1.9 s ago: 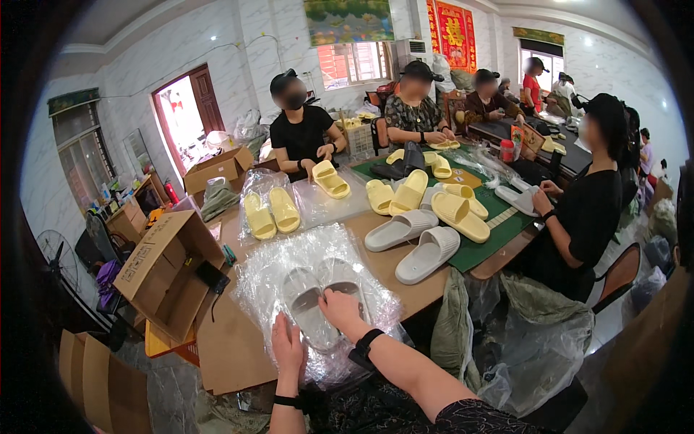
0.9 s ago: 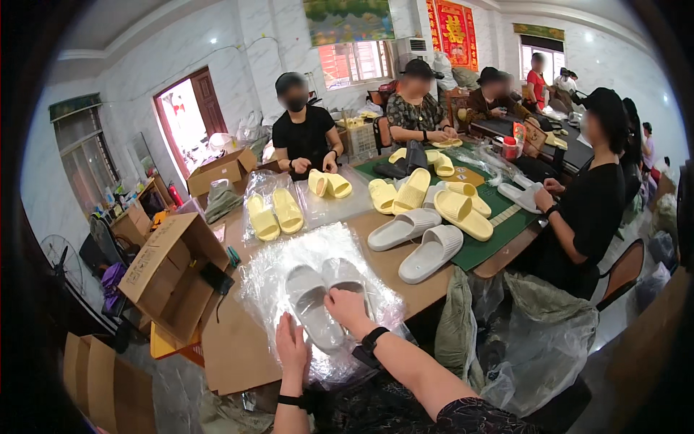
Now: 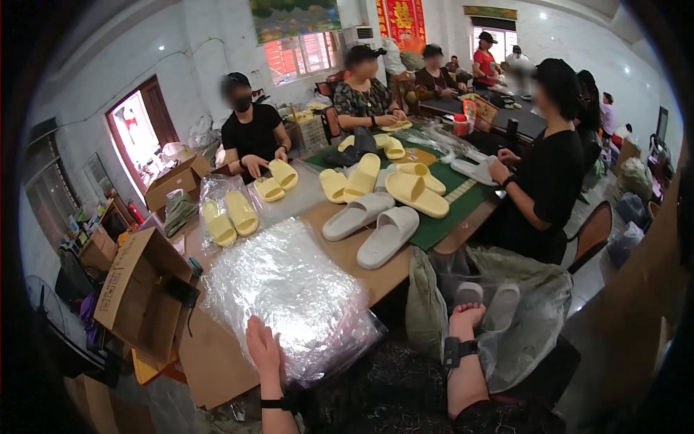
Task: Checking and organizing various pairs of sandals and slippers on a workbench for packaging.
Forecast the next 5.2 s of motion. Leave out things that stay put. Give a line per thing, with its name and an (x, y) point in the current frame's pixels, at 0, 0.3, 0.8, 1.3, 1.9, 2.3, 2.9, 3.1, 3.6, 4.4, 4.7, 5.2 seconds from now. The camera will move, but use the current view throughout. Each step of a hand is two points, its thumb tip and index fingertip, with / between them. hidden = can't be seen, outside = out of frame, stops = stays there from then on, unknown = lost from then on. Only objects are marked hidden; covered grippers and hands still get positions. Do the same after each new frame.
pair of gray slippers: (374, 227) (374, 227) (390, 214) (339, 226) (312, 303) (372, 275) (397, 284) (403, 291) (390, 301) (361, 340) (344, 322) (301, 280)
left hand: (266, 329)/(255, 318) (274, 323)/(263, 311) (281, 330)/(268, 317) (281, 326)/(266, 313) (281, 326)/(274, 316) (281, 327)/(274, 317) (289, 324)/(275, 307) (322, 346)/(309, 322) (299, 321)/(301, 313) (307, 323)/(310, 312) (323, 332)/(330, 319) (309, 341)/(319, 329)
right hand: (483, 303)/(475, 305) (387, 241)/(389, 238) (382, 218)/(395, 224) (354, 224)/(365, 229) (314, 305)/(327, 304) (370, 266)/(384, 269) (408, 278)/(411, 292) (418, 281)/(418, 293) (410, 299)/(407, 289) (369, 343)/(383, 338) (347, 326)/(356, 322) (289, 285)/(304, 284)

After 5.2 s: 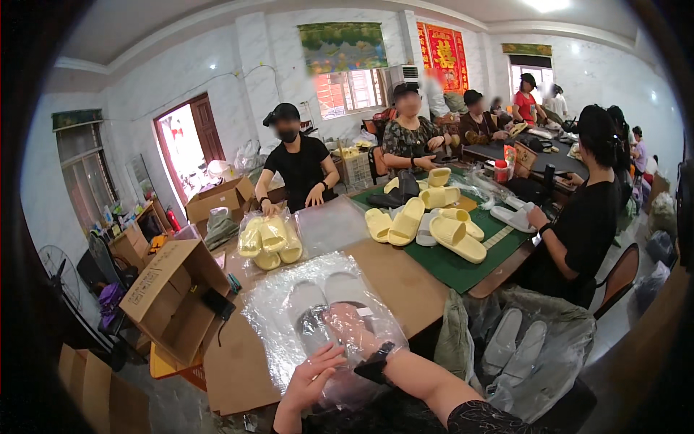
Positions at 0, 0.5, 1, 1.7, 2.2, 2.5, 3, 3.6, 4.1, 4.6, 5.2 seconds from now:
left hand: (334, 370)/(345, 360) (304, 348)/(293, 331) (305, 356)/(293, 341) stops
right hand: (319, 318)/(332, 319) (344, 419)/(333, 408) (330, 338)/(339, 321) stops

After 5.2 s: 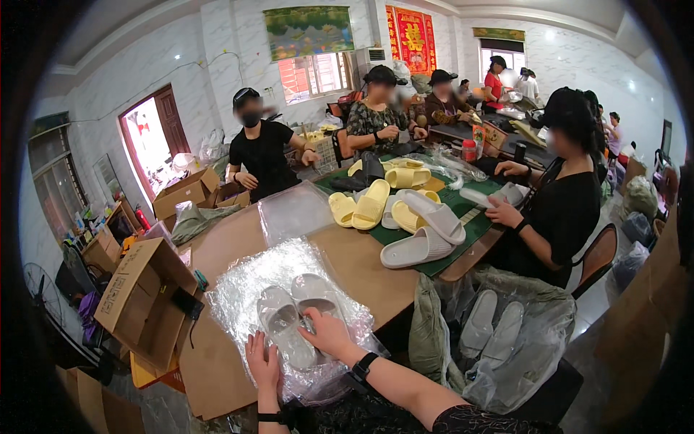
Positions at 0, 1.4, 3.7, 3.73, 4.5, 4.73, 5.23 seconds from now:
pair of gray slippers: (426, 233) (426, 233) (402, 240) (402, 239) (366, 256) (330, 304) (326, 303)
right hand: (301, 329)/(308, 314) (301, 330)/(309, 313) (435, 231)/(439, 220) (431, 228)/(435, 214) (393, 252)/(384, 246) (370, 282)/(360, 280) (361, 306)/(382, 289)

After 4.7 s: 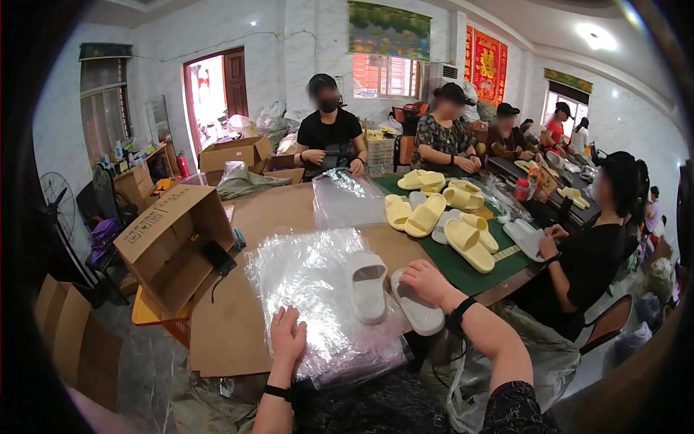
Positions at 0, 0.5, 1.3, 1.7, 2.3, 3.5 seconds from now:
pair of gray slippers: (393, 293) (388, 291) (409, 282) (418, 295) (425, 305) (382, 365)
right hand: (412, 286)/(404, 281) (395, 306)/(417, 296) (410, 275)/(416, 276) (415, 291)/(426, 289) (430, 306)/(436, 309) (384, 370)/(391, 364)

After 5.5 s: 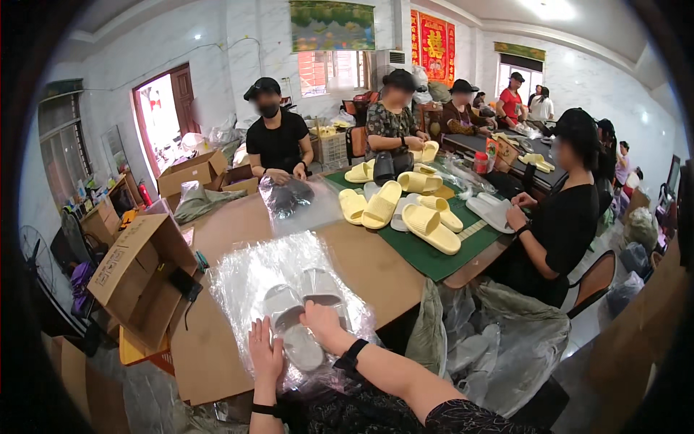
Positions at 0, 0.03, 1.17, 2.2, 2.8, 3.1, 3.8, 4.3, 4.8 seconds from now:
pair of gray slippers: (305, 317) (304, 317) (310, 314) (486, 344) hidden hidden hidden hidden hidden
pair of yellow slippers: (433, 225) (433, 225) (433, 225) (433, 225) (433, 225) (428, 223) (344, 241) (283, 313) (299, 317)
clear plastic bag: (293, 309) (293, 309) (296, 307) (488, 342) hidden hidden hidden hidden hidden
left hand: (280, 338)/(266, 319) (280, 338)/(266, 319) (275, 339)/(261, 321) (290, 334)/(276, 315) (282, 340)/(265, 323) (283, 345)/(265, 327) (285, 340)/(267, 323) (288, 342)/(279, 329) (293, 341)/(279, 324)
right hand: (300, 316)/(310, 312) (300, 316)/(310, 311) (306, 307)/(314, 306) (471, 342)/(466, 343) (436, 252)/(448, 235) (434, 259)/(444, 247) (372, 262)/(380, 259) (320, 352)/(327, 334) (306, 314)/(317, 299)

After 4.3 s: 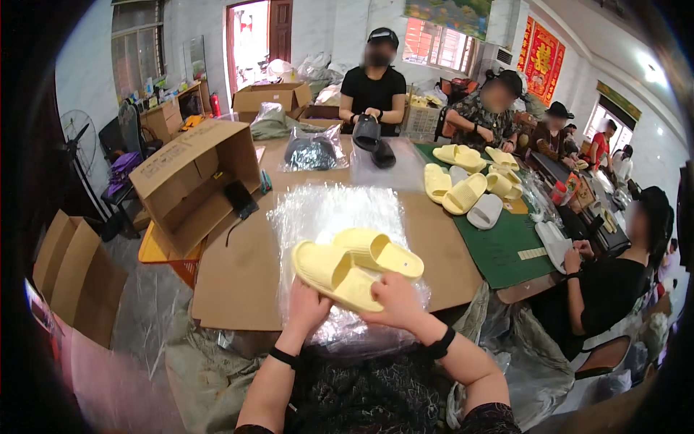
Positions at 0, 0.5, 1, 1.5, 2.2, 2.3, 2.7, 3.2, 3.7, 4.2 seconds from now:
pair of yellow slippers: (356, 266) (355, 277) (367, 291) (441, 320) (478, 332) (480, 333) (453, 337) (447, 337) (442, 335) (438, 336)
left hand: (332, 293)/(327, 276) (336, 294)/(328, 272) (335, 291)/(322, 269) (343, 309)/(327, 272) (360, 320)/(351, 286) (353, 314)/(344, 280) (345, 311)/(339, 287) (338, 306)/(342, 288) stops
right hand: (363, 315)/(377, 299) (361, 271)/(376, 260) (378, 275)/(391, 278) (451, 302)/(451, 301) (436, 327)/(436, 323) (436, 326)/(437, 324) (417, 330)/(420, 331) (412, 332)/(415, 331) (407, 333)/(411, 332) (405, 335)/(409, 332)

